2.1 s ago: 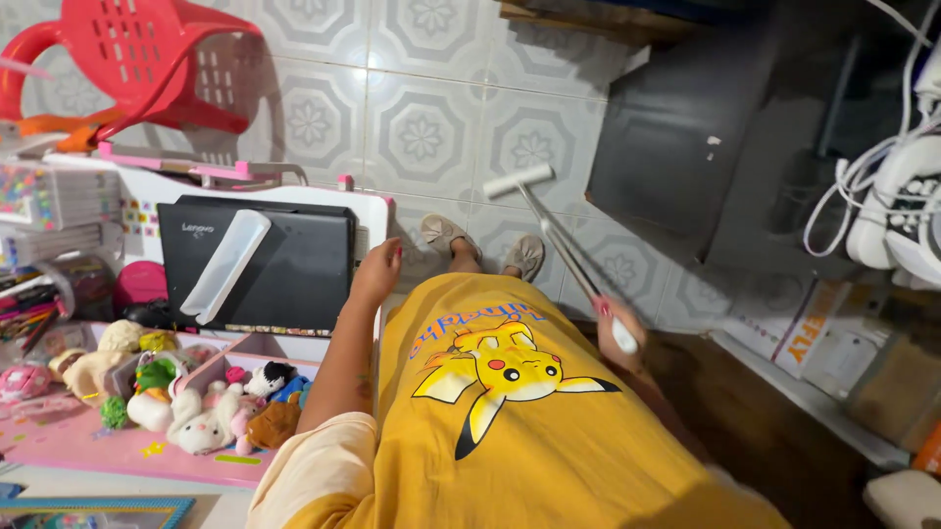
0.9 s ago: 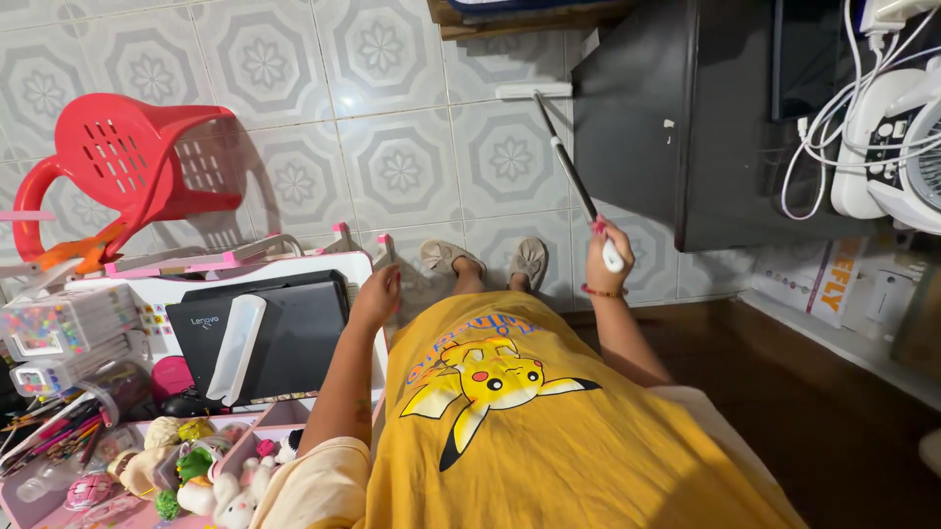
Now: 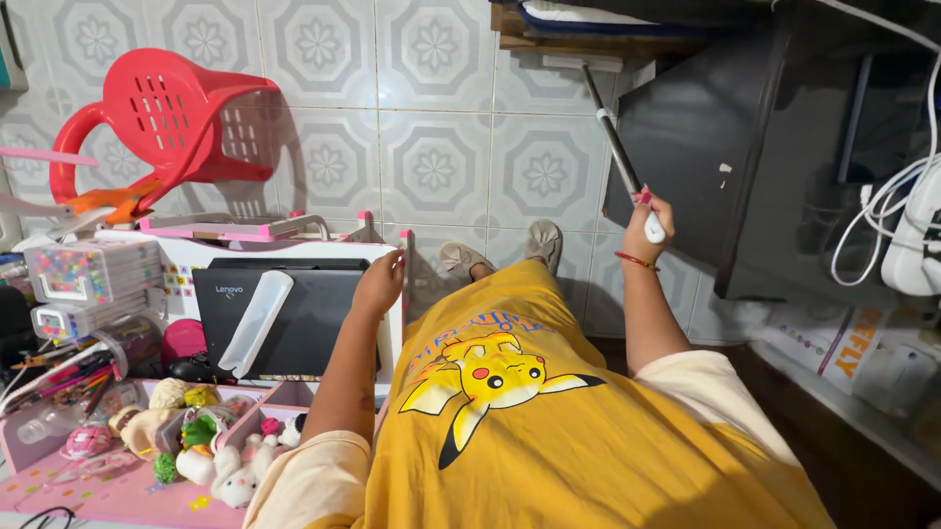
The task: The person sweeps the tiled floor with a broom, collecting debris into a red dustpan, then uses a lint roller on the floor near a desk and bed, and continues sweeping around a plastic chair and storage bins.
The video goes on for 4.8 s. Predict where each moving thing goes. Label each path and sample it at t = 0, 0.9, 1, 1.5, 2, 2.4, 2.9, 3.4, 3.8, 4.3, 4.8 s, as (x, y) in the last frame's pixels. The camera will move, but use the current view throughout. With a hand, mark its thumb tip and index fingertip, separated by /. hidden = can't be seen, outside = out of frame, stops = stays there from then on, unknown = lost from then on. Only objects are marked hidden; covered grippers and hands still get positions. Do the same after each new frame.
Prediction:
long-handled white lint roller: (609, 129) (571, 187) (555, 150) (551, 182) (509, 154) (397, 75) (401, 48) (462, 49) (460, 27) (449, 3) (437, 18)
left hand: (399, 266)/(400, 253) (422, 295)/(418, 287) (427, 294)/(422, 286) (439, 284)/(434, 273) (396, 250)/(392, 240) (370, 243)/(367, 231) (352, 222)/(351, 212) (329, 215)/(325, 204) (346, 193)/(343, 183) (342, 180)/(339, 170) (347, 190)/(344, 183)
right hand: (642, 213)/(641, 212) (630, 247)/(629, 241) (619, 215)/(617, 206) (633, 223)/(629, 220) (607, 180)/(601, 173) (484, 95)/(481, 89) (487, 83)/(485, 72) (547, 84)/(546, 78) (534, 46)/(534, 48) (524, 40)/(523, 34) (534, 23)/(531, 19)

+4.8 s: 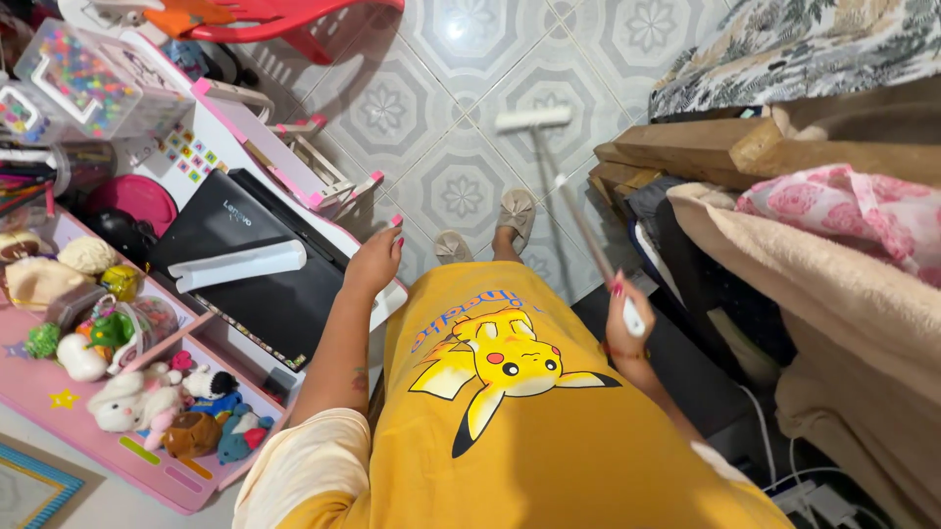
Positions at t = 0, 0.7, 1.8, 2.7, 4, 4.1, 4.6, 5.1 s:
long-handled white lint roller: (569, 198) (522, 161) (416, 62) (470, 83) outside outside outside (538, 30)
left hand: (398, 243)/(398, 229) (401, 249)/(400, 235) (368, 196)/(367, 182) (367, 160)/(371, 146) (394, 95)/(392, 81) (384, 92)/(380, 78) (363, 30)/(361, 17) outside
right hand: (618, 280)/(618, 274) (602, 218)/(598, 214) (499, 98)/(496, 92) (561, 148)/(557, 141) outside outside outside (542, 135)/(547, 133)

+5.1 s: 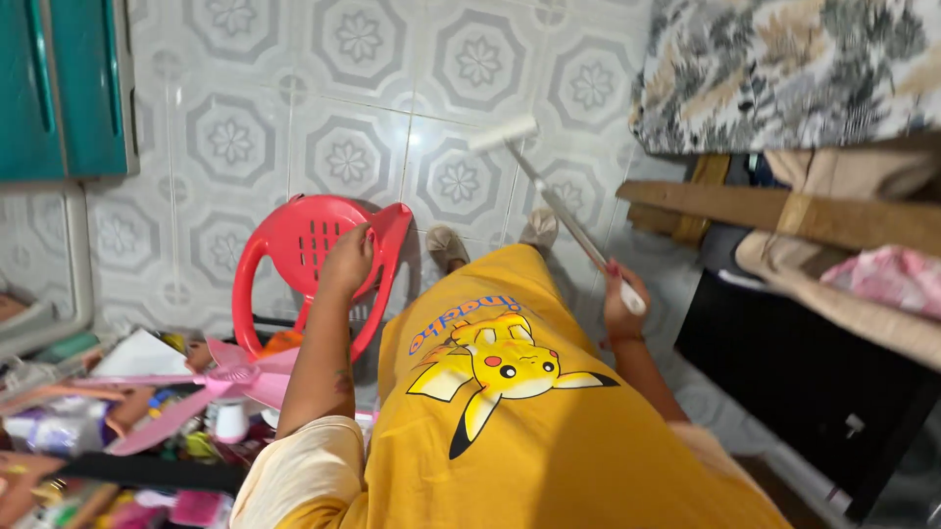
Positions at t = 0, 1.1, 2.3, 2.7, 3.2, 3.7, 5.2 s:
long-handled white lint roller: (550, 198) (595, 213) (673, 137) (663, 135) (625, 141) (582, 123) outside
left hand: (370, 240)/(368, 224) (403, 212)/(409, 201) (431, 29)/(436, 22) (433, 40)/(439, 35) (428, 52)/(436, 46) (408, 41)/(414, 35) (468, 91)/(464, 85)
right hand: (611, 268)/(611, 262) (579, 290)/(593, 289) (600, 162)/(604, 163) (586, 164)/(588, 164) (550, 171)/(553, 174) (517, 178)/(523, 177) (714, 30)/(717, 27)

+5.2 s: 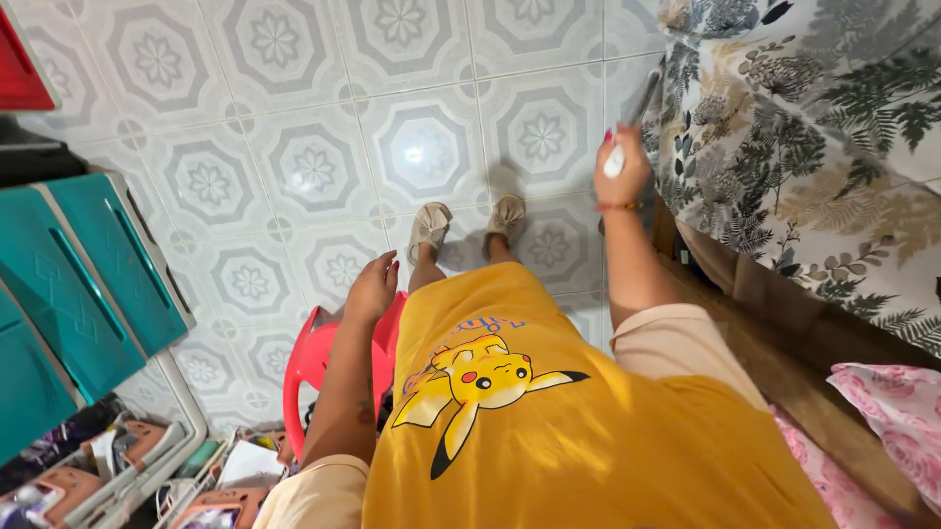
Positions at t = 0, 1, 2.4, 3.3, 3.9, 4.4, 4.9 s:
long-handled white lint roller: (645, 94) (572, 98) (543, 77) (512, 195) (531, 240) (597, 218) (608, 270)
left hand: (393, 268)/(391, 254) (402, 278)/(400, 265) (410, 267)/(406, 257) (402, 328)/(399, 313) (410, 364)/(406, 350) (450, 360)/(445, 347) (463, 363)/(459, 349)
right hand: (607, 145)/(608, 141) (589, 198)/(593, 195) (598, 160)/(604, 168) (537, 274)/(539, 274) (558, 311)/(559, 308) (619, 296)/(620, 282) (634, 358)/(635, 353)

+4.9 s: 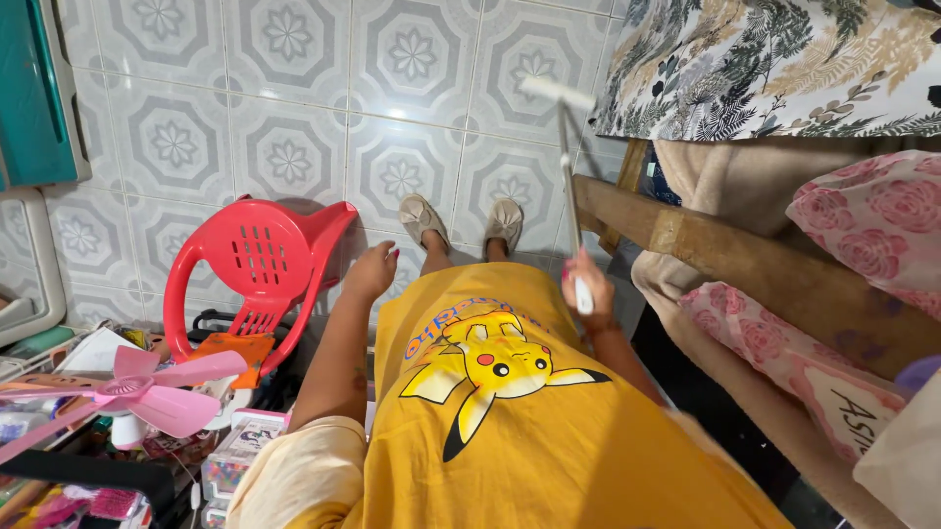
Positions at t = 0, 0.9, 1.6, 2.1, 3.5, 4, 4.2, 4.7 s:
long-handled white lint roller: (568, 176) (400, 73) (446, 111) outside outside outside outside outside
left hand: (392, 256)/(392, 245) (393, 281)/(392, 268) (321, 239)/(319, 227) (327, 212)/(322, 201) (417, 126)/(409, 143) (414, 59)/(404, 79) (402, 44)/(389, 65) outside
right hand: (570, 275)/(572, 270) (443, 153)/(442, 142) (510, 191)/(504, 176) (459, 60)/(453, 50) outside outside outside outside

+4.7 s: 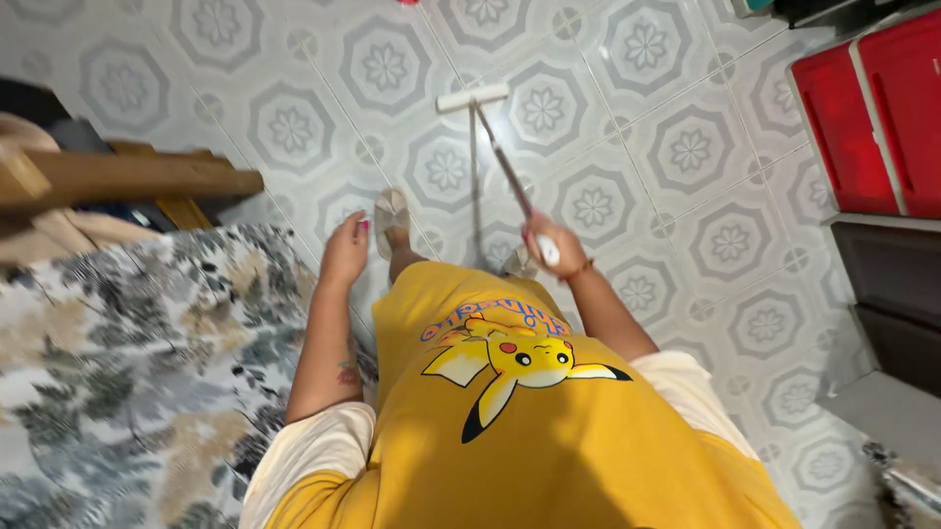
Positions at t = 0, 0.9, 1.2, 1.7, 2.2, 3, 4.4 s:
long-handled white lint roller: (503, 162) (559, 151) (545, 110) (562, 155) (525, 60) (475, 26) outside
left hand: (368, 226)/(366, 210) (382, 227)/(372, 212) (401, 224)/(392, 210) (388, 208)/(381, 197) (335, 108)/(335, 95) (306, 75)/(309, 67) (373, 40)/(375, 31)
right hand: (528, 238)/(526, 234) (601, 177)/(597, 167) (582, 147)/(583, 141) (605, 170)/(610, 170) (545, 111)/(552, 107) (516, 115)/(514, 118) (541, 1)/(539, 2)

